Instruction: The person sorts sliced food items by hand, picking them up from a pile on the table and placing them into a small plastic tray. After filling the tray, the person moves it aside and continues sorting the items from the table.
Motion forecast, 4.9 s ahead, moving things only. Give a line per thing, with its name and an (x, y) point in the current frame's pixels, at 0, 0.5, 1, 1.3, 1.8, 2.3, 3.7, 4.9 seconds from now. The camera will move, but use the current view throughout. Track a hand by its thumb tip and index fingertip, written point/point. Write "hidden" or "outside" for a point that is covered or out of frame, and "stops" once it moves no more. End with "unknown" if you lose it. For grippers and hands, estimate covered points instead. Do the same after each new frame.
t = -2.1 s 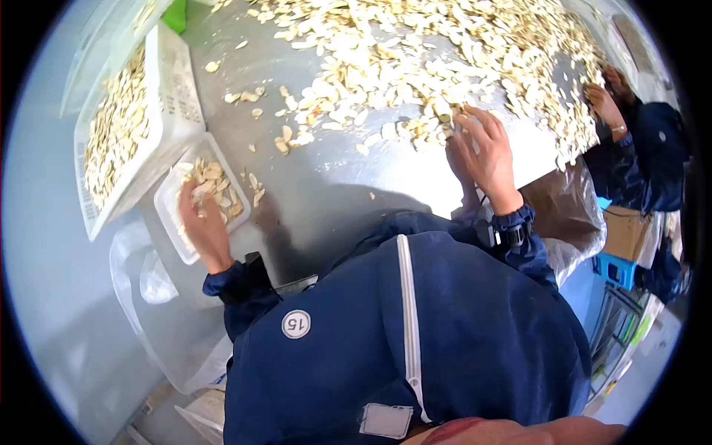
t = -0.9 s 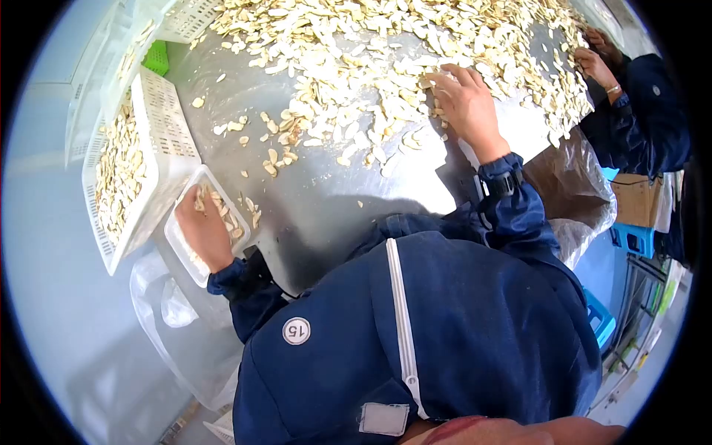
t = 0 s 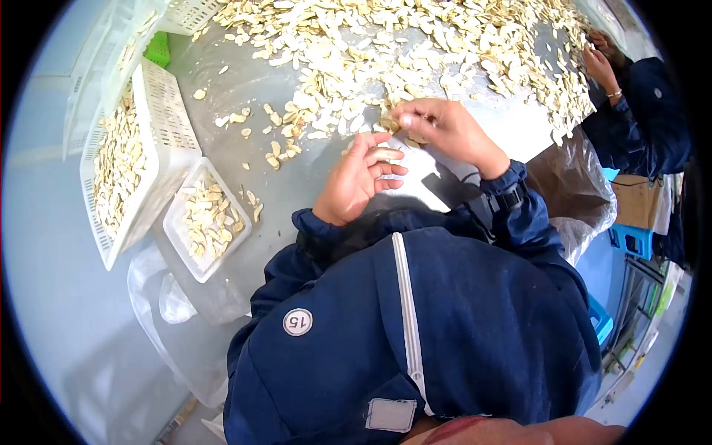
handful of pale dried slices: hidden hidden (342, 193) (350, 183) (362, 180) (355, 187) hidden hidden
left hand: (361, 134)/(391, 136) (354, 156)/(364, 141) (342, 167)/(353, 160) (346, 155)/(356, 143) (359, 152)/(379, 147) (355, 155)/(370, 160) (326, 187)/(330, 197) (364, 115)/(367, 94)
right hand: (407, 116)/(402, 113) (426, 87)/(429, 83) (422, 140)/(424, 136) (434, 64)/(428, 55) (440, 80)/(442, 73) (436, 50)/(437, 46) (393, 135)/(379, 124) (458, 116)/(454, 105)

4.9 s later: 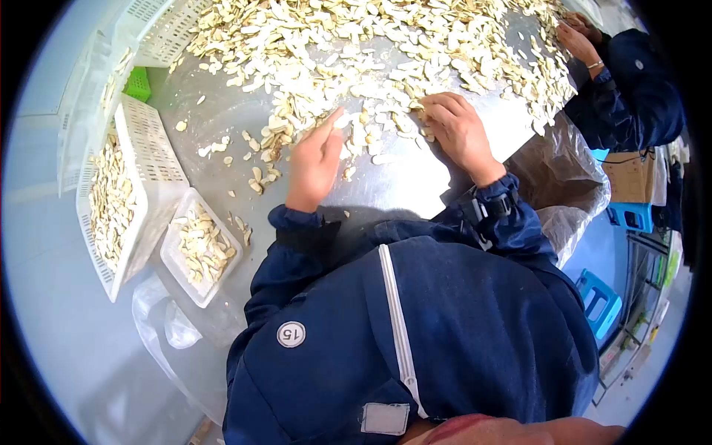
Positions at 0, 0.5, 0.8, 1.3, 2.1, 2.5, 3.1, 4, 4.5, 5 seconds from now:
handful of pale dried slices: hidden (299, 176) (325, 164) (365, 147) (373, 152) (372, 157) (362, 172) (302, 198) (345, 176) (323, 205)
long pale dried slice: hidden hidden hidden (433, 143) (396, 143) (400, 149) (390, 161) hidden hidden hidden
left hand: (334, 133)/(336, 112) (287, 150)/(300, 158) (329, 151)/(338, 145) (377, 147)/(371, 139) (391, 151)/(395, 150) (393, 153)/(393, 152) (387, 168)/(386, 163) (287, 183)/(295, 175) (337, 150)/(344, 143) (321, 179)/(329, 174)
right hand: (430, 121)/(425, 110) (446, 103)/(444, 96) (405, 130)/(406, 116) (442, 135)/(432, 123) (406, 142)/(403, 135) (408, 147)/(405, 137) (406, 163)/(399, 152) (382, 164)/(368, 155) (483, 136)/(484, 120) (440, 137)/(433, 124)

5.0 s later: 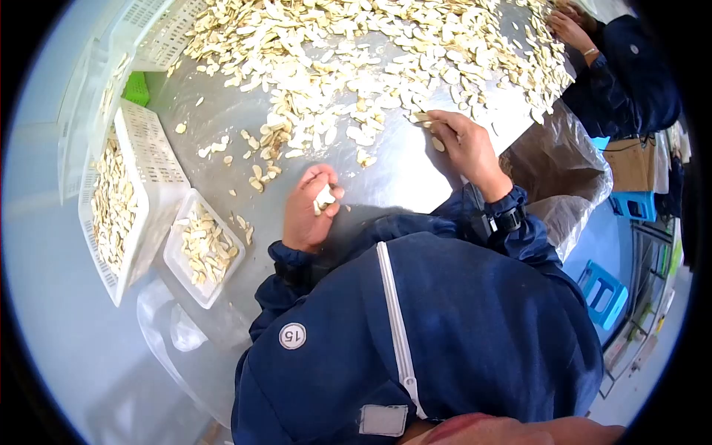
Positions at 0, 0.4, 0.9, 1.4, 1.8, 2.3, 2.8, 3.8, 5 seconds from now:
handful of pale dried slices: (324, 199) (341, 173) (305, 180) (273, 187) (291, 184) (315, 180) (340, 170) (271, 211) (186, 290)
left hand: (321, 174)/(329, 169) (356, 161)/(368, 164) (226, 219)/(225, 206) (257, 174)/(265, 169) (300, 118)/(308, 112) (315, 151)/(324, 143) (323, 145)/(348, 137) (284, 208)/(278, 197) (161, 275)/(168, 266)
right hand: (439, 127)/(431, 115) (384, 151)/(363, 128) (419, 133)/(414, 111) (473, 71)/(468, 59) (484, 81)/(476, 70) (413, 41)/(410, 30) (356, 106)/(346, 92) (312, 192)/(303, 180) (355, 116)/(339, 93)

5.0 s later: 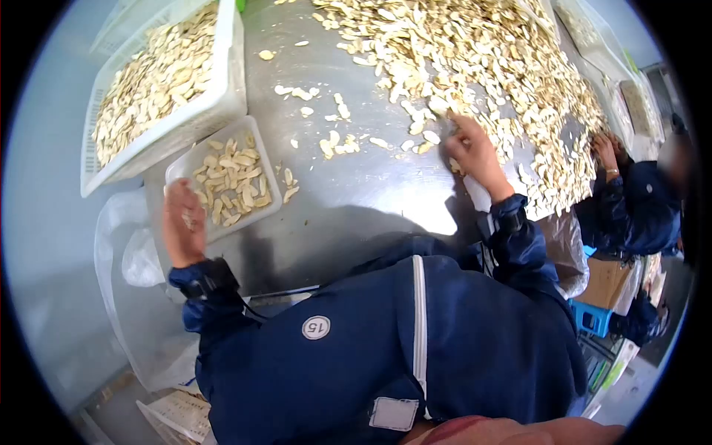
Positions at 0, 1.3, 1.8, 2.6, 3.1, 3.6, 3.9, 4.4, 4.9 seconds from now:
handful of pale dried slices: (189, 218) (417, 189) (404, 192) (410, 187) (408, 191) stops
left hand: (169, 185)/(181, 180) (415, 161)/(434, 167) (408, 168)/(420, 174) (408, 160)/(430, 164) (405, 166)/(424, 171) (409, 171)/(426, 173) stops
right hand: (450, 141)/(448, 117) (451, 175)/(446, 160) (466, 132)/(467, 123) (456, 166)/(443, 157) (510, 170)/(509, 158) (511, 177)/(515, 162) (548, 206)/(554, 195) (542, 205)/(545, 198) (468, 150)/(472, 125)

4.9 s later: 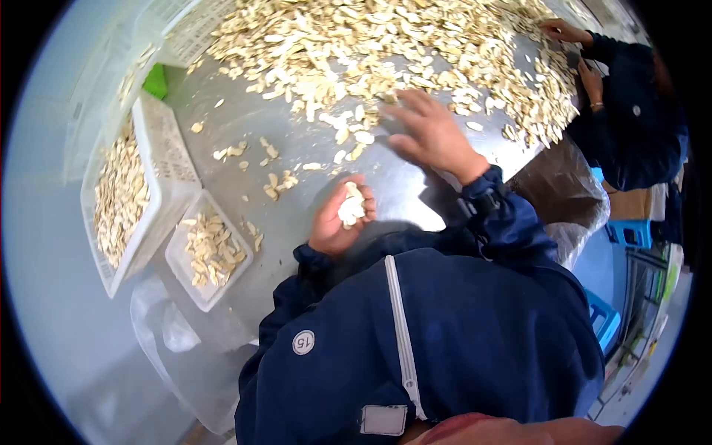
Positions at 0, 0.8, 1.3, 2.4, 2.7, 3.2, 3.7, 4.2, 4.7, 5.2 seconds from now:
right hand: (396, 136)/(387, 109) (369, 102)/(373, 93) (340, 119)/(347, 109) (418, 114)/(423, 108) (401, 122)/(403, 116) (434, 145)/(426, 136) (391, 104)/(384, 99) (366, 128)/(370, 125) (344, 110)/(351, 104) (367, 141)/(351, 125)

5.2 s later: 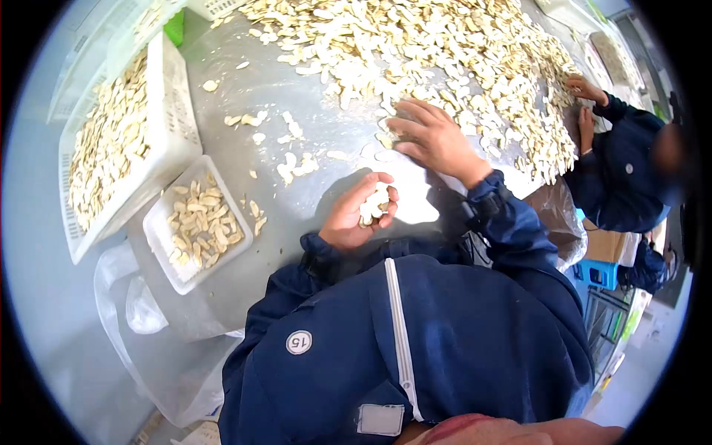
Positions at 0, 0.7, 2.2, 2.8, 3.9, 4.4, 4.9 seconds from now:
right hand: (404, 143)/(393, 123) (409, 122)/(410, 102) (455, 167)/(459, 156) (442, 172)/(444, 160) (443, 186)/(442, 180) (435, 176)/(439, 169) (450, 169)/(448, 156)

